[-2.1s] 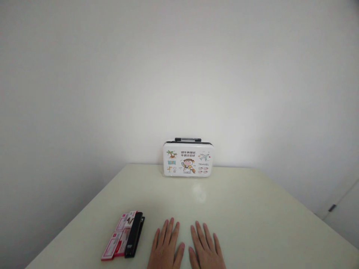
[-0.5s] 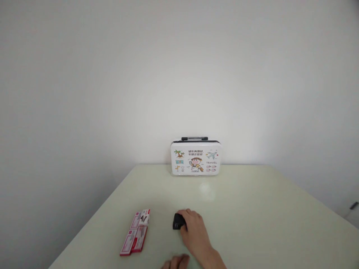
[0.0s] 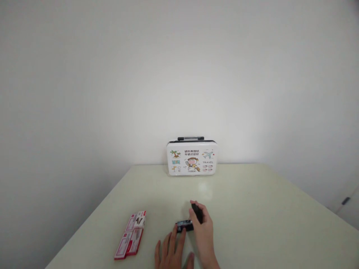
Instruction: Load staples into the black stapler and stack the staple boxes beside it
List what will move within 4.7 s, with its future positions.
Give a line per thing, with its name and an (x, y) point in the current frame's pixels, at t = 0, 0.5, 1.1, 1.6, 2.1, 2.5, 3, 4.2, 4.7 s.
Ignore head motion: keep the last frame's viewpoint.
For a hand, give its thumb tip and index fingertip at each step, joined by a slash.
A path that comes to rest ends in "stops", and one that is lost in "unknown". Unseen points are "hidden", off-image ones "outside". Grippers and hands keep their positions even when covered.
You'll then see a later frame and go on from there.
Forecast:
black stapler: (191, 220) (199, 220) (199, 220) (199, 220) (199, 220) (199, 220) (199, 220) (198, 228) (195, 232)
red staple box with grey staple picture: (135, 241) (162, 243) (194, 246) (195, 246) (193, 245) (203, 243) (194, 253) (194, 262) (194, 262)
left hand: (184, 252)/(183, 231) (157, 243)/(150, 227) (191, 257)/(193, 240) (189, 254)/(189, 235) (188, 254)/(188, 233) (188, 248)/(188, 235) (180, 231)/(178, 217) (186, 242)/(187, 233) (187, 245)/(187, 235)
right hand: (193, 211)/(193, 206) (231, 231)/(225, 227) (203, 238)/(204, 246) (202, 242)/(198, 242) (201, 241)/(197, 243) (217, 245)/(211, 232) (204, 254)/(198, 246) (192, 240)/(190, 237) (204, 225)/(203, 220)

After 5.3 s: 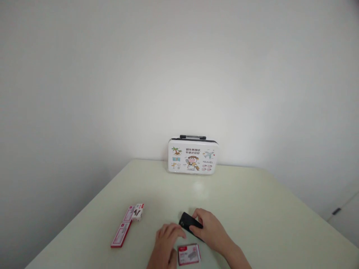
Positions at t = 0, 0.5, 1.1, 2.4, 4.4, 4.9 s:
black stapler: (192, 225) (206, 236) (192, 238) (194, 243) (196, 240) (249, 220)
red staple box with grey staple picture: (189, 255) (168, 247) (243, 233) stops
pink and white staple box: (120, 235) (120, 235) (121, 232) (185, 247) hidden hidden
pink and white staple box: (129, 214) (129, 214) (129, 214) (128, 215) hidden (244, 225)
small white box with black picture: (137, 211) (137, 211) (137, 211) (137, 211) hidden (234, 207)
left hand: (176, 252)/(188, 238) (170, 268)/(171, 238) (127, 230)/(119, 223) (128, 219)/(131, 205) unknown
right hand: (194, 228)/(194, 222) (205, 230)/(202, 224) (192, 234)/(191, 227) (194, 237)/(192, 231) (193, 268)/(190, 234) (248, 241)/(241, 229)

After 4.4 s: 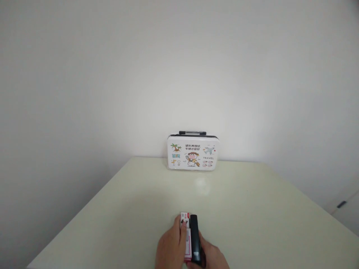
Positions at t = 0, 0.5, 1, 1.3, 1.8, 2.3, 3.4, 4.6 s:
black stapler: (195, 238) (250, 216) (255, 219) stops
right hand: (193, 267)/(190, 231) (250, 237)/(242, 225) (231, 230)/(225, 219) (194, 242)/(195, 220) (195, 239)/(198, 219) (195, 242)/(198, 221) (199, 252)/(192, 238) unknown

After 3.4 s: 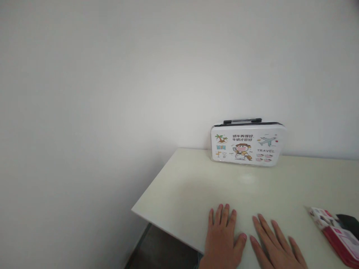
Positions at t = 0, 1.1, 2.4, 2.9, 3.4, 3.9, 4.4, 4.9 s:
black stapler: (350, 225) (350, 225) (286, 223) (288, 225) (282, 223) (261, 226) (275, 228) (274, 228)
red staple box with grey staple picture: (338, 250) (338, 250) (338, 250) (338, 250) (244, 217) (247, 243) (240, 244) (250, 245)
pink and white staple box: (347, 242) (347, 242) (242, 211) (216, 195) (209, 206) stops
small white box with black picture: (324, 218) (324, 218) (247, 197) (251, 191) stops
left hand: (244, 237)/(237, 211) (239, 232)/(237, 211) (244, 214)/(240, 202) (220, 197)/(216, 193) (245, 217)/(243, 205) (260, 266)/(256, 230) (244, 255)/(245, 225) (252, 261)/(250, 242)

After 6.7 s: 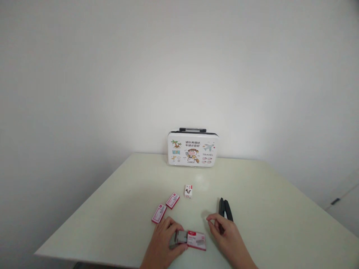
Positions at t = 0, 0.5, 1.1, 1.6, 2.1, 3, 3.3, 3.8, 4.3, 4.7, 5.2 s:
black stapler: (225, 211) (225, 211) (227, 215) (214, 219) (205, 216) (194, 214) (196, 212) (196, 212) (196, 213) (206, 203) (207, 212)
red staple box with grey staple picture: (194, 240) (197, 240) (195, 242) (194, 243) (194, 243) (194, 243) (194, 243) (195, 245) (167, 222) (185, 207) hidden
pink and white staple box: (172, 200) (172, 200) (172, 200) (172, 200) (172, 200) (172, 200) (172, 200) (172, 200) (172, 200) (179, 191) (163, 204)
pink and white staple box: (159, 214) (159, 214) (159, 214) (159, 214) (159, 214) (160, 212) (164, 224) (165, 226) (164, 221) (164, 217) (163, 213)
small white box with black picture: (188, 191) (188, 191) (188, 191) (188, 191) (188, 191) (188, 191) (188, 191) (188, 191) (188, 191) (188, 191) (171, 204)
left hand: (186, 248)/(184, 233) (186, 247)/(185, 231) (188, 236)/(189, 230) (191, 237)/(192, 229) (199, 219)/(203, 216) (164, 211)/(164, 202) (168, 221)/(168, 214) (197, 260)/(196, 238) (171, 219)/(172, 200) (188, 206)/(186, 187) (171, 217)/(173, 202)
right hand: (210, 222)/(207, 221) (206, 248)/(202, 232) (231, 233)/(226, 203) (218, 232)/(206, 208) (205, 227)/(199, 207) (197, 217)/(192, 203) (199, 216)/(195, 201) (199, 216)/(195, 202) (199, 217)/(195, 203) (207, 207)/(206, 201) (210, 217)/(207, 212)

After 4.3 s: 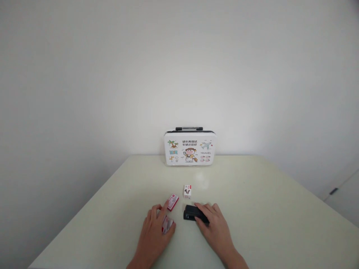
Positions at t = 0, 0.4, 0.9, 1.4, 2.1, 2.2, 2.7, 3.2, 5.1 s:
black stapler: (196, 214) (206, 202) (207, 212) (172, 212) (138, 212) (139, 212) (162, 207) (181, 208) (141, 204)
red staple box with grey staple picture: (167, 224) (185, 207) hidden hidden hidden hidden (127, 219) stops
pink and white staple box: (172, 202) (179, 192) (163, 206) (136, 199) (128, 199) (128, 199) (125, 202) stops
pink and white staple box: (164, 224) (164, 220) (163, 215) hidden hidden hidden (116, 222) stops
small white box with black picture: (187, 191) (187, 191) (170, 206) (143, 200) (135, 198) (135, 198) (133, 200) stops
left hand: (171, 222)/(171, 201) (188, 206)/(185, 187) (171, 219)/(173, 204) (143, 210)/(145, 198) (133, 209)/(138, 196) (132, 209)/(138, 197) (155, 227)/(159, 213) (174, 233)/(176, 214) (142, 213)/(145, 201)
right hand: (200, 217)/(195, 203) (207, 206)/(206, 200) (210, 217)/(208, 211) (169, 224)/(174, 205) (136, 232)/(141, 208) (136, 231)/(142, 207) (168, 212)/(164, 207) (180, 204)/(181, 201) (175, 213)/(180, 199)

